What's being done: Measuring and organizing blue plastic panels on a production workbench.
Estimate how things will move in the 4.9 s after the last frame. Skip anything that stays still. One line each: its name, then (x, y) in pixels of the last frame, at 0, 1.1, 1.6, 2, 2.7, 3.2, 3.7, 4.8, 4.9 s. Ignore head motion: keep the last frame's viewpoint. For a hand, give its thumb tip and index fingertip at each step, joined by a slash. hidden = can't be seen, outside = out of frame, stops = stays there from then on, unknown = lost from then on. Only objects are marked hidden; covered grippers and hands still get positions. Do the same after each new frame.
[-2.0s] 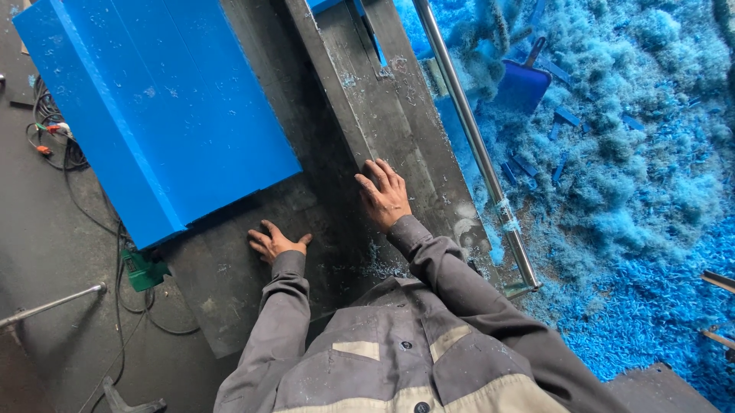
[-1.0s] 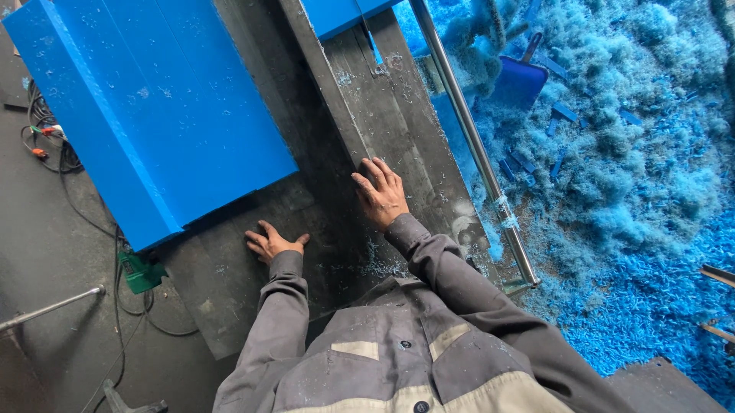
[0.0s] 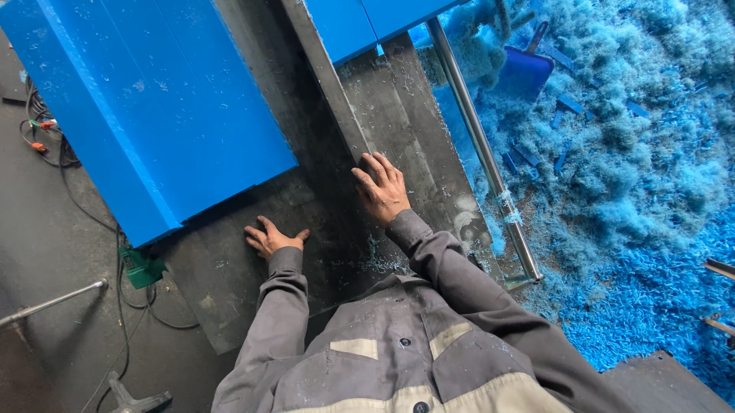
narrow blue plastic panel: (341, 28) (341, 28) (341, 28) (341, 28) (365, 51) (375, 98) (390, 138) (424, 200) (431, 196)
right hand: (358, 184)/(352, 169) (361, 180)/(354, 164) (366, 177)/(360, 158) (376, 132)/(368, 124) (383, 140)/(381, 116) (397, 170)/(394, 148) (424, 228)/(417, 209) (476, 294)/(491, 284) (486, 306)/(499, 282)

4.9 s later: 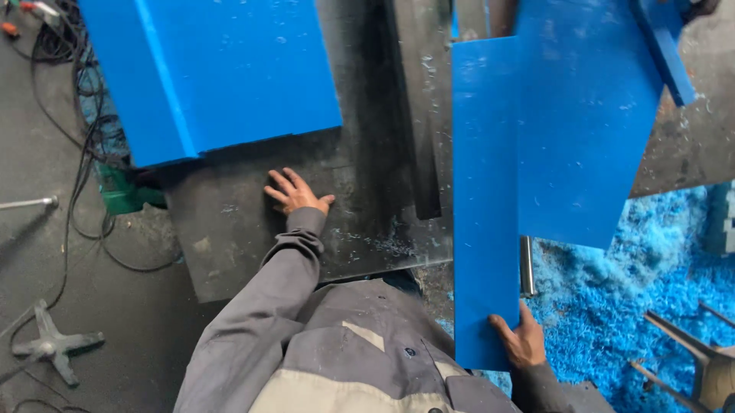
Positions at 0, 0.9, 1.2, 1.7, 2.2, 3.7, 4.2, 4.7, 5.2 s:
narrow blue plastic panel: (486, 201) (145, 60) (125, 60) (158, 64) outside stops
left hand: (329, 198)/(285, 171) (163, 120)/(132, 112) (160, 114)/(130, 109) (157, 116)/(128, 110) (159, 115)/(122, 101) (282, 178)/(242, 154) (290, 190)/(263, 182) stops
right hand: (491, 319)/(505, 299) (200, 108)/(236, 118) (197, 110)/(208, 87) (210, 118)/(210, 74) (219, 181)/(189, 122) (394, 160)/(422, 139) (395, 163)/(424, 144) stops

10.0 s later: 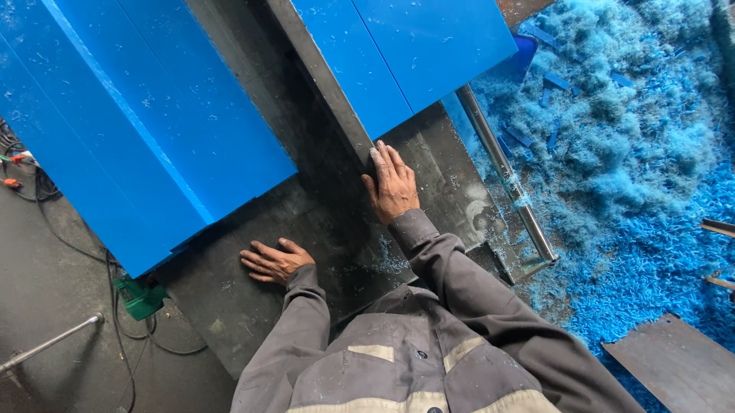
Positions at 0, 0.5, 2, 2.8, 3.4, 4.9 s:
narrow blue plastic panel: (353, 64) (353, 64) (379, 102) (409, 151) (428, 198) (199, 125)
left hand: (279, 239)/(252, 242) (280, 240)/(253, 242) (280, 240)/(252, 243) (270, 237)/(245, 240) (273, 234)/(245, 237) (129, 196)/(90, 200)
right hand: (363, 174)/(372, 148) (364, 175)/(371, 149) (406, 168)/(403, 146) (445, 251)/(438, 234) (464, 270)/(477, 267) (216, 152)/(209, 130)

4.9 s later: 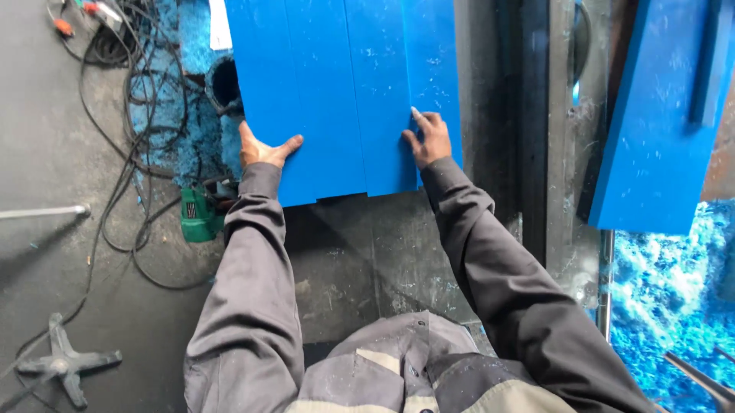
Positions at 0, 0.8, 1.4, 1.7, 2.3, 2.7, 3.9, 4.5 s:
narrow blue plastic panel: (381, 94) (359, 37) stops
left hand: (301, 136)/(246, 118) (311, 162)/(285, 151) (433, 230)/(416, 217) stops
right hand: (400, 133)/(408, 110) (539, 218)/(552, 195) (534, 220)/(560, 192) stops

